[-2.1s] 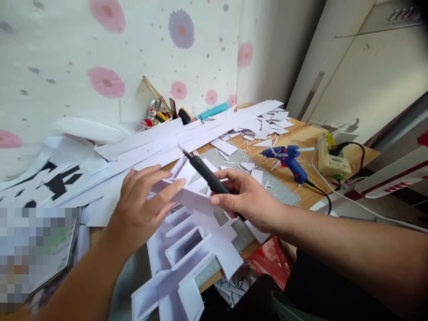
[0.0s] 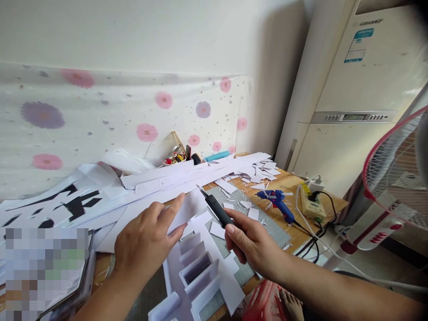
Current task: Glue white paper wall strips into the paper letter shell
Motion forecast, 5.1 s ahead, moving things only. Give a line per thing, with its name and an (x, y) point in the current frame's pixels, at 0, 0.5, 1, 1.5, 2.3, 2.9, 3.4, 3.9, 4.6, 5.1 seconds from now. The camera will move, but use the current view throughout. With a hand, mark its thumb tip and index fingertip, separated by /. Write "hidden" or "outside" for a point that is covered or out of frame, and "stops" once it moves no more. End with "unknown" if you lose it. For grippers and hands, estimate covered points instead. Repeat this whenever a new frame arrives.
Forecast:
black craft knife: (220, 213) (218, 219) (218, 222) (226, 218) (225, 216) stops
blue hot glue gun: (276, 199) (276, 199) (276, 199) (276, 199) (276, 199) (276, 199) (276, 199) (276, 199) (247, 221) (240, 221)
long white paper strip: (183, 210) (180, 213) (176, 204) (176, 206) (187, 233) (160, 210) (163, 218) stops
small white paper wall piece: hidden hidden hidden hidden (217, 221) (232, 197) (200, 234) (188, 216) (201, 230) (201, 238)
left hand: (175, 218)/(180, 195) (176, 217)/(180, 196) (170, 212)/(171, 191) (172, 211)/(170, 190) (199, 246)/(198, 209) (167, 213)/(163, 194) (200, 237)/(198, 237) (181, 214)/(180, 213) (194, 228)/(190, 230) (194, 229)/(193, 230)
right hand: (222, 225)/(214, 216) (219, 230)/(212, 221) (218, 234)/(214, 238) (234, 231)/(227, 222) (211, 204)/(213, 216) (225, 187)/(227, 194) (201, 251)/(202, 223) (288, 215)/(296, 215) (241, 245)/(238, 236) (239, 241)/(242, 237)

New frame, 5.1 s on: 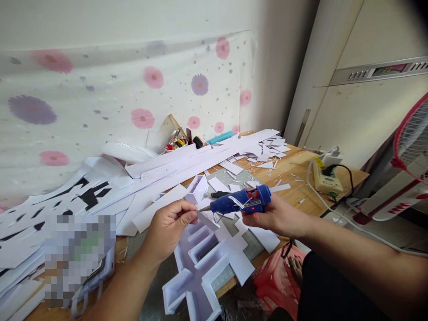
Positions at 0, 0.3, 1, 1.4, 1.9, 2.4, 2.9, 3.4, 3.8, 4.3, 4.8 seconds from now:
blue hot glue gun: (246, 202) (248, 202) (254, 206) (266, 206) (271, 198) (269, 199) (263, 210) (239, 232) (239, 228) (256, 218) (298, 174)
small white paper wall piece: (206, 220) (206, 221) (202, 218) (195, 207) (198, 203) (195, 202) (191, 197) (190, 195) (190, 194) (189, 194) (207, 203)
left hand: (198, 212)/(197, 213) (200, 213)/(198, 214) (193, 209)/(192, 210) (188, 205)/(183, 204) (190, 207)/(186, 206) (189, 207)/(183, 206) (186, 203)/(176, 213) (184, 204)/(174, 218) (184, 205)/(172, 220) (183, 205)/(172, 216) (200, 203)/(196, 204)
right hand: (245, 222)/(249, 218) (249, 223)/(252, 218) (256, 226)/(256, 221) (260, 228)/(255, 216) (256, 218)/(258, 213) (255, 222)/(258, 213) (252, 225)/(258, 223) (236, 238)/(229, 226) (235, 231)/(234, 223) (247, 222)/(248, 215) (271, 187)/(274, 184)

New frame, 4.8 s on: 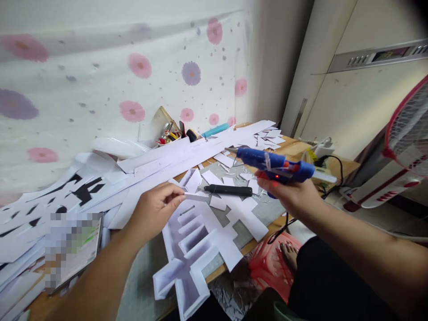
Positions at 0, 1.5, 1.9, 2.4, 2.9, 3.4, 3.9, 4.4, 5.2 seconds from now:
blue hot glue gun: (282, 167) (291, 165) (291, 164) (289, 163) (291, 162) (292, 162) (290, 162) (290, 162) (293, 163)
left hand: (189, 197)/(186, 199) (202, 204)/(202, 210) (200, 206)/(202, 212) (195, 199)/(199, 210) (194, 199)/(199, 211) (195, 201)/(198, 211) (200, 199)/(200, 208) (198, 200)/(197, 211) (192, 200)/(199, 213)
right hand: (257, 179)/(261, 176) (273, 178)/(273, 176) stops

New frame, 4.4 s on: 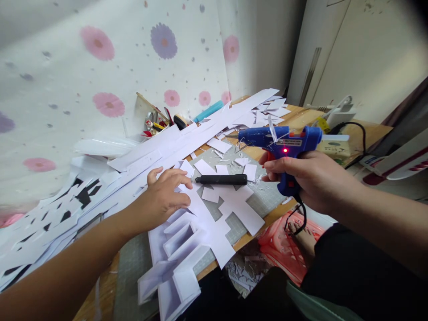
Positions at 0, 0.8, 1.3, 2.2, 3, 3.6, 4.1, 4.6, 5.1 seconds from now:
blue hot glue gun: (286, 144) (291, 144) (292, 142) (294, 142) (286, 147) (259, 182) (246, 193) (244, 180) (263, 151)
small white paper wall piece: hidden hidden hidden (180, 206) hidden hidden (172, 217) stops
left hand: (183, 197)/(184, 208) (176, 199)/(185, 211) (178, 198)/(186, 213) (171, 196)/(184, 201) (180, 202)/(188, 213) (176, 203)/(182, 208) (119, 206)/(129, 207) (103, 251)/(112, 245) (128, 221)/(120, 206)
right hand: (263, 167)/(263, 166) (266, 166)/(266, 164) (268, 166)/(269, 165) (270, 166)/(272, 165) (262, 166)/(265, 164) (250, 206)/(249, 197) (235, 212)/(241, 205) (227, 201)/(235, 195) (247, 167)/(251, 164)

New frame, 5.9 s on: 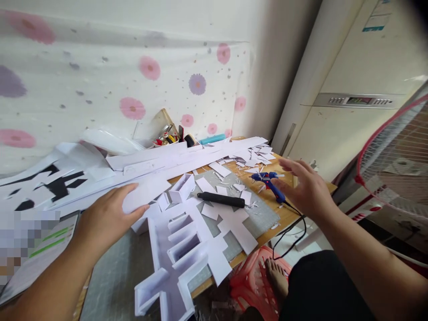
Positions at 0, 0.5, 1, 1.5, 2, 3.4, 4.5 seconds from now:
black craft knife: (221, 200) (218, 199) (201, 214) (199, 217) (202, 217) hidden (224, 214)
long white paper strip: (144, 193) (159, 200) (160, 202) (159, 204) (158, 206) (172, 226) (141, 199)
left hand: (143, 202)/(138, 186) (156, 212)/(151, 189) (151, 210)/(149, 191) (151, 211)/(151, 191) (148, 212)/(149, 194) (169, 239)/(169, 208) (143, 205)/(140, 193)
right hand: (268, 178)/(275, 161) (223, 205)/(219, 198) (197, 220)/(191, 197) (193, 222)/(189, 202) (198, 223)/(190, 203) (201, 210)/(204, 216) (202, 209)/(202, 201)

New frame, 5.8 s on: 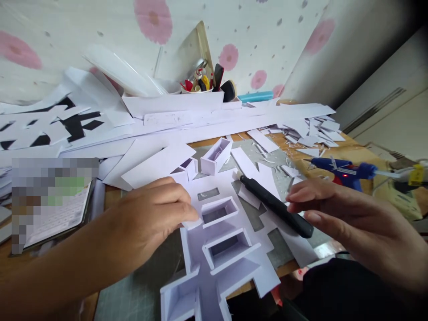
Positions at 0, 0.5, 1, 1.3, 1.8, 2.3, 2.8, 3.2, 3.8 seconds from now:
small white paper wall piece: (194, 222) (202, 218) (201, 218) (201, 219) (199, 219) (201, 222) hidden hidden hidden
left hand: (179, 213)/(201, 228) (190, 211)/(201, 220) (190, 208)/(197, 222) (186, 202)/(199, 219) (189, 203)/(200, 221) (192, 209)/(204, 223) (197, 227)/(194, 237) (191, 238)/(186, 252) (191, 221)/(186, 233)

